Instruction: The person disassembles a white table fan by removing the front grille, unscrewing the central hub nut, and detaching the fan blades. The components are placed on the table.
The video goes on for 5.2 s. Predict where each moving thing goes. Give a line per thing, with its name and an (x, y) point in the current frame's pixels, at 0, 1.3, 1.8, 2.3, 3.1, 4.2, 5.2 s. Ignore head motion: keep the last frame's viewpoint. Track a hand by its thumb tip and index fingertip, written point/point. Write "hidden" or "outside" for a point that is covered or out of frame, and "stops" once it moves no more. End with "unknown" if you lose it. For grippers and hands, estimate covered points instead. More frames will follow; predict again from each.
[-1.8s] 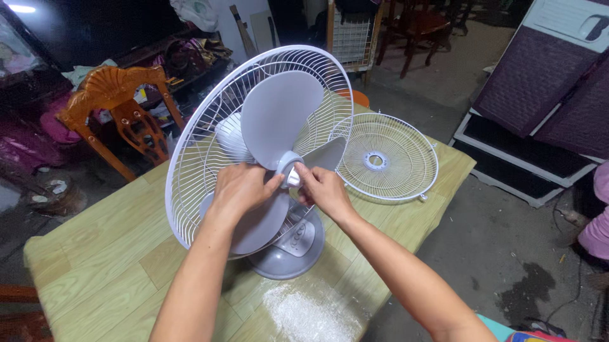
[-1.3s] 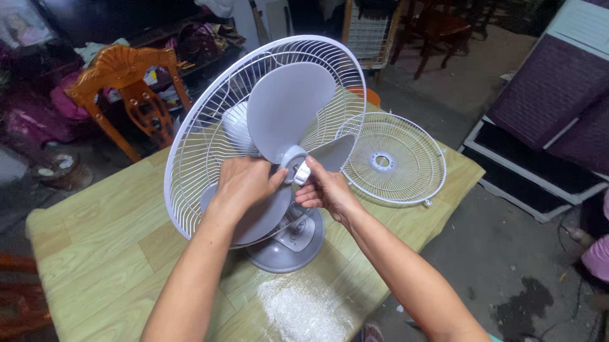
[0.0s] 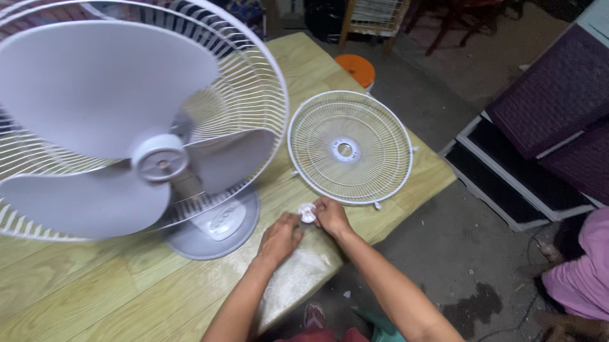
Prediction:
small round white blade cap: (307, 212) hidden hidden hidden hidden hidden (283, 231)
grey three-blade fan propeller: (160, 160) (180, 160) (191, 153) (197, 152) (200, 154) (201, 162) (196, 157)
white table fan with rear grille: (152, 138) (152, 138) (152, 138) (149, 134) (149, 138) (141, 138) (127, 141)
left hand: (302, 232)/(300, 217) (127, 181)/(86, 164) (144, 171)/(92, 146) (146, 172)/(112, 150) (151, 171)/(116, 155) (152, 174)/(120, 161) outside
right hand: (313, 209)/(312, 208) (168, 169)/(174, 130) (161, 171)/(178, 141) (163, 171)/(182, 143) (165, 172)/(188, 147) (163, 171)/(189, 151) (126, 197)/(104, 149)

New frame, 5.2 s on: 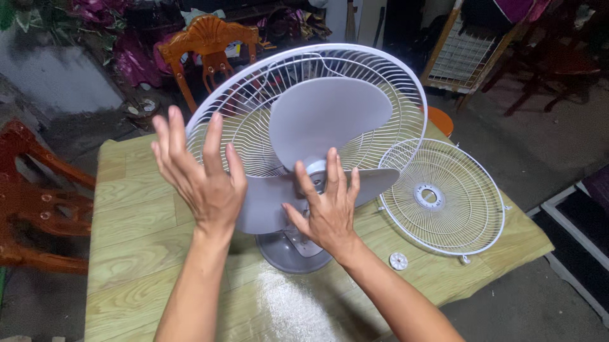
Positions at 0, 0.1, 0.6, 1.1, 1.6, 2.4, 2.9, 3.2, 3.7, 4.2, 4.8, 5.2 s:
grey three-blade fan propeller: (315, 181) (315, 181) (313, 177) (316, 183) (319, 179) (320, 178) (322, 177) (320, 181) (321, 181) (322, 181) (320, 184) (324, 195)
left hand: (226, 145)/(214, 118) (227, 139)/(217, 107) (235, 132)/(208, 105) (201, 135)/(203, 110) (230, 93)/(254, 51) (228, 101)/(247, 62) (227, 100)/(247, 59) (226, 97)/(246, 59) (227, 98)/(245, 59) (225, 97)/(245, 58) (229, 96)/(248, 58) (229, 89)/(246, 52)
right hand: (286, 206)/(300, 165) (285, 198)/(307, 155) (296, 186)/(286, 167) (294, 193)/(310, 158) (294, 189)/(340, 138) (295, 190)/(343, 137) (295, 187)/(356, 142) (298, 193)/(333, 140) (297, 194)/(339, 140) (296, 193)/(346, 138) (298, 196)/(336, 143) (314, 206)/(310, 164)

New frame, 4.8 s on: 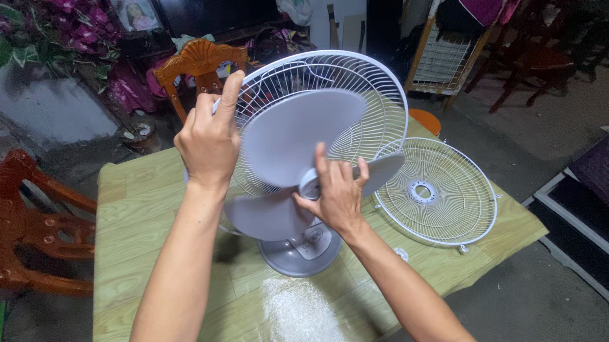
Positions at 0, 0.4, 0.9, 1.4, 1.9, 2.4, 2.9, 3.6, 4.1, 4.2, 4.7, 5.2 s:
grey three-blade fan propeller: (313, 184) (318, 195) (378, 199) (458, 206) (455, 214) (425, 209) (405, 226) (242, 310) (187, 327) (186, 330) (196, 325) (196, 325)
left hand: (222, 108)/(237, 71) (222, 102)/(234, 67) (277, 127)/(275, 100) (424, 226)/(411, 204) (454, 272)/(428, 225) (401, 242)/(412, 223) (381, 255)/(393, 237) outside/(226, 336) outside outside/(197, 341) (276, 276)/(281, 257) (269, 200)/(261, 170)
right hand: (294, 199)/(324, 144) (309, 207)/(301, 165) (358, 218)/(378, 158) (432, 220)/(459, 168) (434, 223)/(451, 195) (429, 220)/(428, 191) (410, 235)/(403, 218) (270, 304)/(253, 289) (217, 314)/(211, 300) (223, 305)/(213, 292) (297, 237)/(293, 229) (298, 200)/(321, 162)

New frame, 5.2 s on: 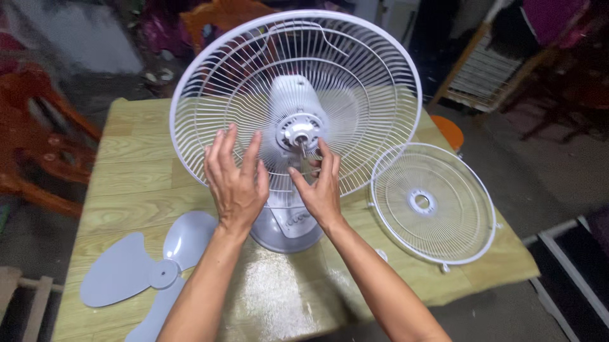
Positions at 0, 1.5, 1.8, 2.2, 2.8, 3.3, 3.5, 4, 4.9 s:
left hand: (260, 164)/(257, 132) (208, 77)/(215, 40) (208, 78)/(216, 40) (208, 79)/(215, 41) (208, 78)/(213, 40) (209, 79)/(215, 39) (207, 79)/(214, 40) (210, 78)/(216, 40) (212, 74)/(219, 39)
right hand: (289, 172)/(321, 139) (293, 137)/(321, 133) (292, 138)/(320, 133) (290, 141)/(319, 133) (289, 145)/(316, 134) (288, 149)/(310, 132) (289, 150)/(311, 132) (290, 149)/(305, 129) (303, 143)/(329, 139)

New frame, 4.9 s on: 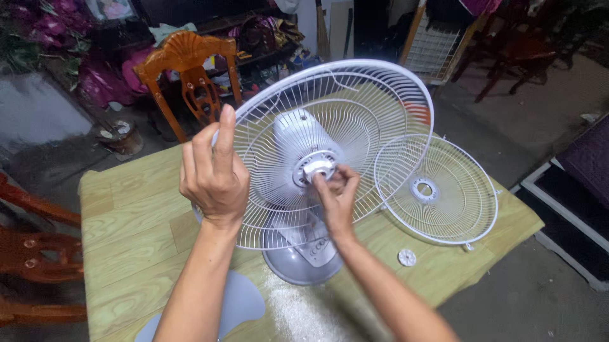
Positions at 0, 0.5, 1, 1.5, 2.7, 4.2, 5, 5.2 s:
left hand: (219, 139)/(228, 107) (216, 138)/(225, 107) (218, 141)/(226, 105) (216, 150)/(194, 127) (220, 148)/(203, 128) stops
right hand: (317, 176)/(338, 163) (302, 174)/(326, 163) (301, 187)/(320, 162) (314, 164)/(329, 171) (318, 165)/(315, 169) (323, 159)/(311, 170) (320, 159)/(313, 167) (312, 160)/(322, 167)

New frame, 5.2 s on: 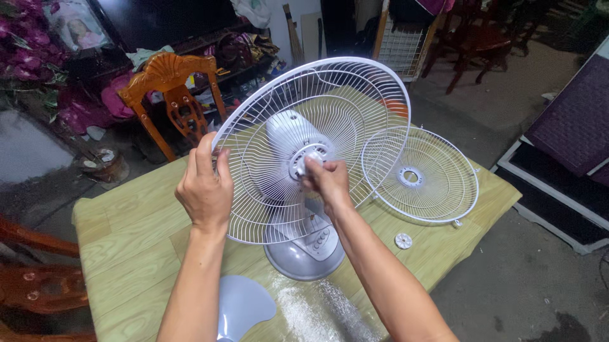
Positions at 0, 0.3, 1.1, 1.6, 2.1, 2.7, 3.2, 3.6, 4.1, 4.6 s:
left hand: (225, 150)/(212, 135) (224, 148)/(212, 133) (226, 150)/(213, 134) (224, 150)/(212, 135) (223, 150)/(209, 140) (227, 168)/(196, 141) (225, 178)/(212, 169) (223, 182)/(193, 166) (226, 181)/(197, 162) (228, 180)/(198, 161)
right hand: (307, 159)/(317, 165) (299, 171)/(323, 157) (304, 161)/(332, 159) (304, 181)/(314, 160) (300, 174)/(317, 160) (308, 155)/(310, 167) (299, 176)/(316, 159) (298, 176)/(319, 158) (303, 163)/(331, 158) (296, 174)/(322, 158)

